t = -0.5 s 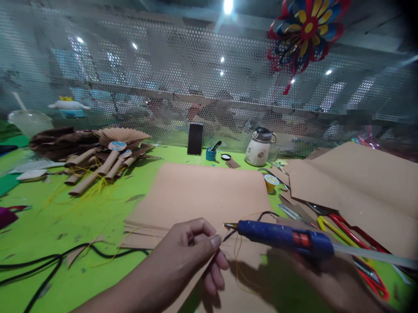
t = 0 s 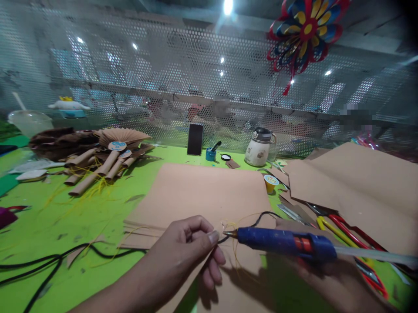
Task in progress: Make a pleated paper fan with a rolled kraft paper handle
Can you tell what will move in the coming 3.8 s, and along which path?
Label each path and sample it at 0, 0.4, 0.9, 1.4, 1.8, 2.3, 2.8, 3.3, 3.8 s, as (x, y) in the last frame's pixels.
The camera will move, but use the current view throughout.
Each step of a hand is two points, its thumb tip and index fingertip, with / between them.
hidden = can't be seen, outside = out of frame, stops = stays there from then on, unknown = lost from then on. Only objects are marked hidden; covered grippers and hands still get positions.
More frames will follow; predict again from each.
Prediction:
blue hot glue gun: (287, 243) (285, 238) (285, 236) (281, 238) (284, 238) (282, 236) (283, 234) (294, 232) (283, 238)
pleated kraft paper tied with yellow string: (195, 274) (195, 277) (196, 274) (195, 274) (197, 272) (198, 269) (198, 267) (203, 262) (203, 255)
left hand: (226, 231)/(219, 254) (227, 233)/(222, 260) (224, 233)/(221, 260) (227, 231)/(221, 256) (227, 233)/(221, 257) (227, 233)/(221, 257) (227, 233)/(221, 257) (224, 234)/(219, 247) (217, 227)/(213, 252)
right hand: (282, 253)/(283, 263) (277, 248)/(274, 254) (279, 244)/(284, 263) (276, 247)/(273, 257) (276, 248)/(275, 259) (276, 243)/(277, 256) (277, 246)/(276, 257) (285, 242)/(276, 241) (272, 247)/(267, 250)

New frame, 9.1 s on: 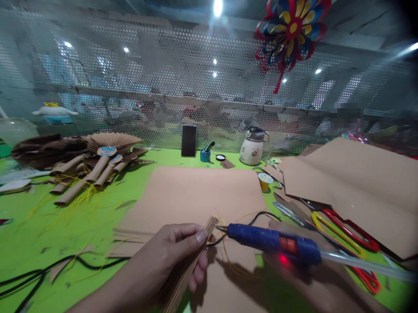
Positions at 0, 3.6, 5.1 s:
pleated kraft paper tied with yellow string: (189, 265) (190, 263) (197, 256)
left hand: (212, 231)/(207, 260) (213, 232)/(207, 258) (224, 250)/(206, 265)

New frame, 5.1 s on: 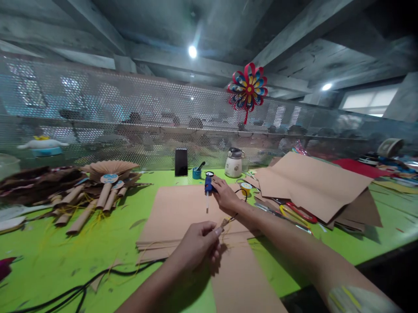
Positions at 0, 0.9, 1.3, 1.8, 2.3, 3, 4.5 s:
pleated kraft paper tied with yellow string: (214, 237) (208, 222) (205, 225) (219, 241) (215, 224) (209, 226) (212, 236)
small kraft paper sheet: (242, 278) (242, 278) (242, 278) (242, 278) (232, 281) (228, 294) (236, 281)
left hand: (231, 226)/(220, 243) (222, 219)/(216, 225) (219, 221)/(211, 229) (235, 246)/(225, 252) (231, 229)/(226, 226) (222, 230)/(219, 225) (225, 240)/(224, 238)
right hand: (215, 192)/(210, 185) (231, 219)/(223, 222) (255, 209)/(253, 211) (271, 227)/(270, 228) outside/(260, 312) outside outside/(256, 301)

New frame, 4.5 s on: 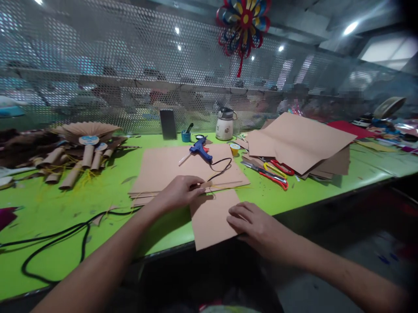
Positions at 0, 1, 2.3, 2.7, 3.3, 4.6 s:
pleated kraft paper tied with yellow string: (195, 187) (189, 177) (206, 200) (207, 206) (200, 211) (199, 208)
small kraft paper sheet: (216, 217) (218, 179) (227, 197) (227, 197) (220, 199) (223, 191)
left hand: (206, 189)/(206, 189) (195, 182)/(202, 172) (211, 201)/(208, 205) (210, 205)/(210, 208) (202, 211)/(203, 211) (203, 206)/(201, 210)
right hand: (238, 236)/(227, 227) (235, 194)/(225, 191) (252, 191)/(253, 197) unknown

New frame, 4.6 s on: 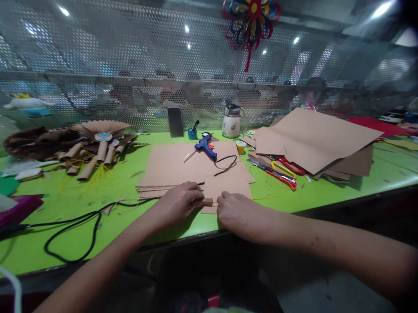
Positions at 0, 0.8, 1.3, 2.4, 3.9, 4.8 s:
pleated kraft paper tied with yellow string: (201, 203) (202, 217) (204, 217) (196, 220) hidden (183, 216)
small kraft paper sheet: (225, 187) (226, 205) (225, 202) (220, 202) (220, 199) (219, 197)
left hand: (205, 202)/(203, 205) (205, 216)/(204, 221) (204, 217)/(205, 222) (203, 218)/(209, 215) (211, 213)/(208, 218) (210, 211)/(207, 217)
right hand: (224, 219)/(226, 222) (235, 227)/(233, 234) (233, 218)/(231, 226) (227, 204)/(229, 209) (214, 215)/(214, 215) (214, 213)/(214, 213)

